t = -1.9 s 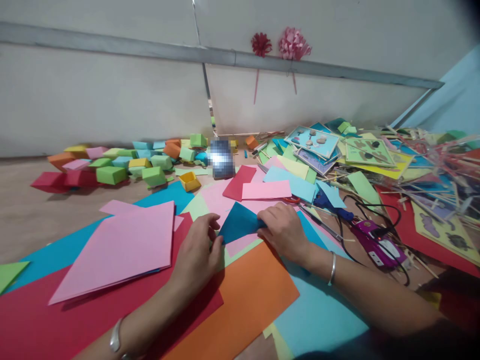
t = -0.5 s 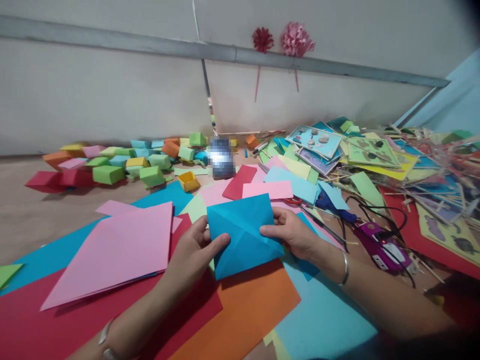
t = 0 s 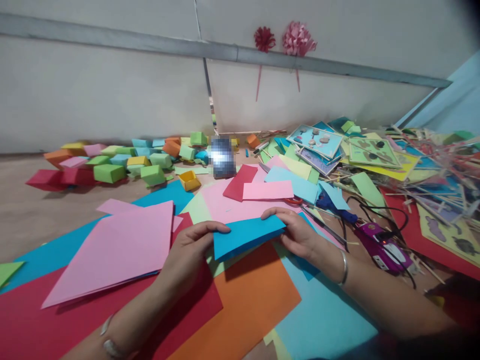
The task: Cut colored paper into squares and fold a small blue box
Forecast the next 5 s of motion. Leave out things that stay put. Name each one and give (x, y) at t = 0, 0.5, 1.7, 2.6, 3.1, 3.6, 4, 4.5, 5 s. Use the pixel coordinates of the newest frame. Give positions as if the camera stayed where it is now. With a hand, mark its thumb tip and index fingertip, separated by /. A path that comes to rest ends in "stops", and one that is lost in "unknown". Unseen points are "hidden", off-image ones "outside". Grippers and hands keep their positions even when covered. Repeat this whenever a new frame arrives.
left hand: (222, 232)/(225, 230) (224, 236)/(233, 226) (228, 231)/(229, 231) (228, 230)/(230, 234) (230, 224)/(226, 226) (227, 223)/(233, 228) (235, 231)/(255, 220) (246, 231)/(252, 222) (239, 239)/(255, 226)
right hand: (268, 221)/(265, 216) (265, 217)/(262, 217) (264, 217)/(271, 226) (261, 214)/(267, 224) (259, 209)/(264, 216) (260, 212)/(265, 218) (259, 213)/(264, 217) stops

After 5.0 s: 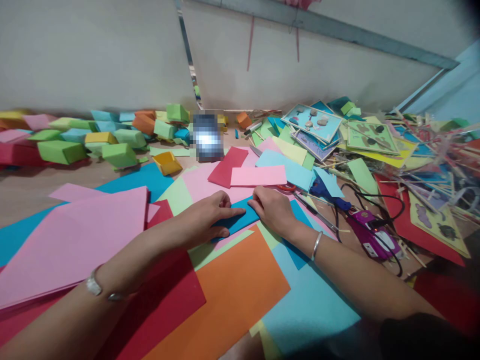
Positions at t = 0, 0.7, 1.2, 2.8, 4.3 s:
blue paper square: (239, 217) (239, 217) (239, 217) (236, 219) (219, 209)
left hand: (226, 228)/(244, 214) (227, 229)/(244, 215) (226, 228)/(244, 214) (210, 229)/(207, 228) (232, 201)/(218, 187)
right hand: (251, 199)/(255, 201) (265, 251)/(248, 228) (274, 235)/(261, 219) (266, 234)/(246, 218) (254, 213)/(235, 200)

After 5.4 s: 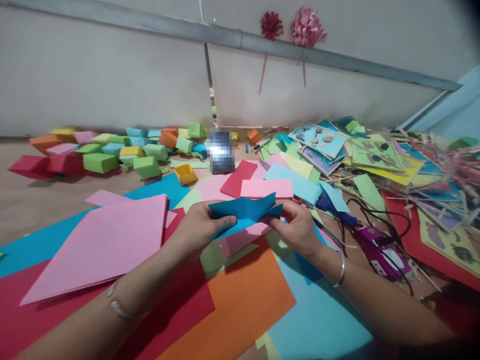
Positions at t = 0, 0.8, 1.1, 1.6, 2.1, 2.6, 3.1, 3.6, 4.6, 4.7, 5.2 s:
blue paper square: (245, 213) (251, 213) (250, 222) (259, 202) (253, 207) (249, 215) (249, 216) (245, 222) (251, 224) stops
right hand: (263, 216)/(262, 216) (264, 208)/(268, 194) (269, 205)/(275, 214) (277, 195)/(283, 204) (275, 198)/(282, 208) (270, 202)/(278, 213) (272, 202)/(276, 212) (265, 207)/(269, 217) (263, 212)/(264, 213) stops

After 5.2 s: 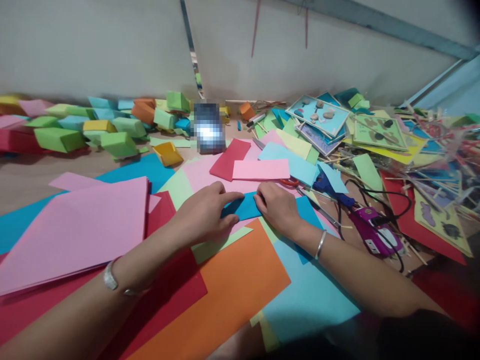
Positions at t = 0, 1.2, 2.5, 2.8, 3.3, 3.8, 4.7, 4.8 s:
blue paper square: (242, 207) (243, 207) (239, 210) (229, 191) (225, 199) (232, 202) (227, 198) (225, 199)
left hand: (234, 214)/(239, 196) (240, 213)/(232, 195) (201, 199)/(206, 206) (185, 199)/(206, 196) (191, 205)/(207, 215) (221, 217)/(228, 203) (212, 215)/(218, 219) (213, 219)/(217, 230)
right hand: (258, 194)/(259, 196) (262, 230)/(248, 218) (249, 220)/(245, 188) (243, 210)/(233, 184) (244, 210)/(247, 218) (249, 222)/(242, 225) (239, 206)/(244, 214) (238, 207)/(245, 214)

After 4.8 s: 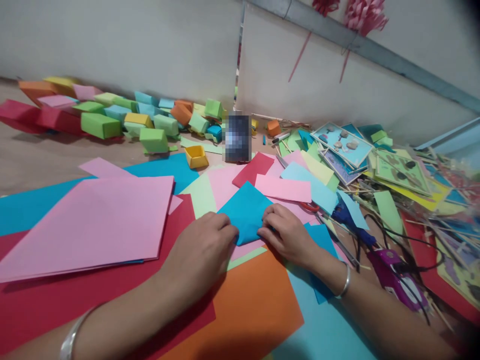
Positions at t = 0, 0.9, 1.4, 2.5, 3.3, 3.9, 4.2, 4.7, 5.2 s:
left hand: (232, 233)/(232, 245) (238, 229)/(231, 242) (243, 231)/(245, 233) (220, 252)/(229, 254) (242, 252)/(250, 244) (240, 238)/(241, 237) (232, 252)/(243, 243) (230, 253)/(236, 260) (243, 254)/(245, 254)
right hand: (259, 225)/(264, 233) (259, 223)/(264, 233) (261, 225)/(266, 230) (273, 233)/(281, 232) (277, 226)/(268, 233) (280, 215)/(265, 218) (268, 230)/(267, 238) (261, 229)/(272, 230) (259, 228)/(272, 229)

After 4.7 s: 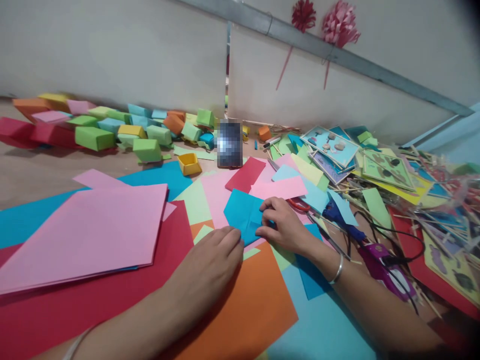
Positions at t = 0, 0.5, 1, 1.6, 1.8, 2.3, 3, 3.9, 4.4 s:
left hand: (224, 256)/(230, 263) (237, 256)/(239, 256) (239, 255)/(239, 254) (243, 257)/(247, 246) (243, 256)/(246, 247) (247, 261)/(249, 247) (234, 233)/(226, 237) (225, 248)/(229, 258) (234, 244)/(233, 251)
right hand: (254, 231)/(265, 231) (253, 230)/(265, 230) (252, 228)/(264, 230) (260, 226)/(266, 221) (258, 233)/(265, 220) (271, 229)/(272, 223) unknown

